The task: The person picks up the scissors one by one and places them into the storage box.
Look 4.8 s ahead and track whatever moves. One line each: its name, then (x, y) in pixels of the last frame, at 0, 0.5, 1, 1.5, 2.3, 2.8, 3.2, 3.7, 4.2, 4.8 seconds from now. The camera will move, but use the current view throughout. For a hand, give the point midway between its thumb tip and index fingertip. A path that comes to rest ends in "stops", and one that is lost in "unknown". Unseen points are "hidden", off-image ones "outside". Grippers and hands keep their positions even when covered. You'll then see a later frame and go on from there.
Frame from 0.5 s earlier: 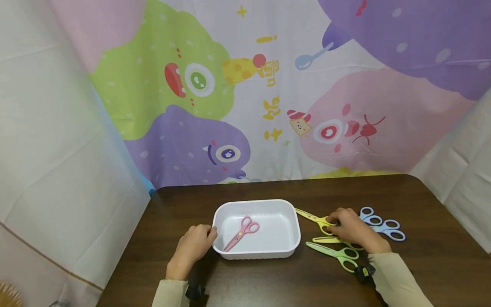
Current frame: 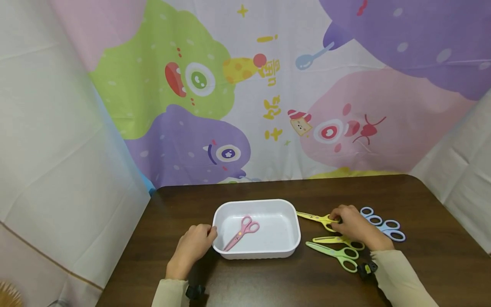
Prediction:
yellow scissors: (321, 219) (322, 216) (323, 207) (320, 199) (304, 193) (290, 195) (284, 198) (281, 202) (279, 205) (275, 208)
right hand: (323, 219) (324, 214) (325, 206) (323, 199) (308, 192) (295, 193) (290, 196) (287, 200) (284, 203) (282, 205)

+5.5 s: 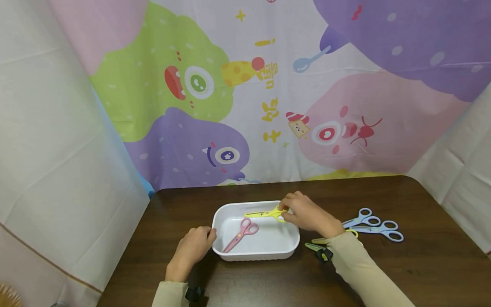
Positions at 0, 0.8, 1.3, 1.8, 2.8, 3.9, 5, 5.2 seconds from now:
yellow scissors: (271, 213) (265, 216) (262, 217) (258, 218) (249, 226) (249, 236) stops

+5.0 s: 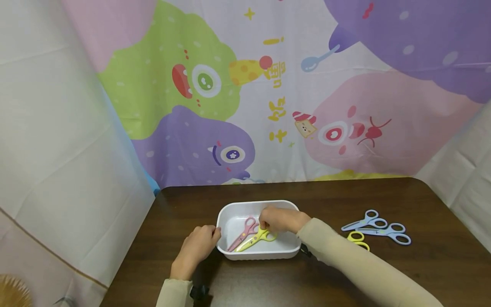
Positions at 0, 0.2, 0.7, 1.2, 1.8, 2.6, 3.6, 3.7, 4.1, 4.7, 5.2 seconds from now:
right hand: (266, 225) (266, 225) (264, 226) (262, 223) (262, 218) (277, 215) (312, 207) (315, 207) (327, 205) (346, 205) (354, 207)

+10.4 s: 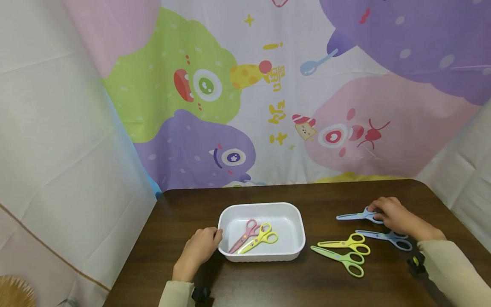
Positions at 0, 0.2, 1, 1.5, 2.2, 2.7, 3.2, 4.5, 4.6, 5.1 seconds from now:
light blue scissors: (363, 216) (362, 214) (354, 210) (345, 206) (336, 199) (329, 195) (321, 194) (293, 204) (292, 204) (288, 204)
right hand: (361, 211) (361, 209) (353, 204) (344, 200) (336, 192) (329, 187) (323, 187) (296, 195) (295, 195) (290, 196)

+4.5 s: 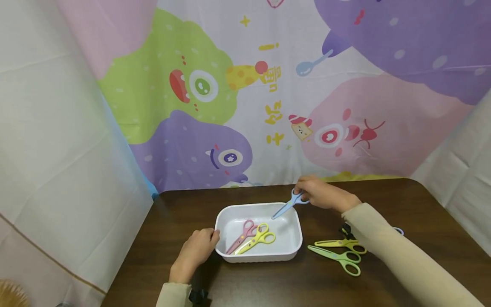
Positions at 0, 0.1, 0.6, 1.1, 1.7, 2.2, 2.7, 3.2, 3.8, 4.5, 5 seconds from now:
light blue scissors: (290, 204) (289, 204) (285, 204) (281, 205) (275, 207) (268, 211) (263, 215) (260, 219) (253, 223) (244, 230) (239, 232)
right hand: (293, 195) (292, 195) (287, 196) (283, 197) (278, 198) (271, 199) (267, 203) (262, 207) (256, 209) (246, 218) (241, 220)

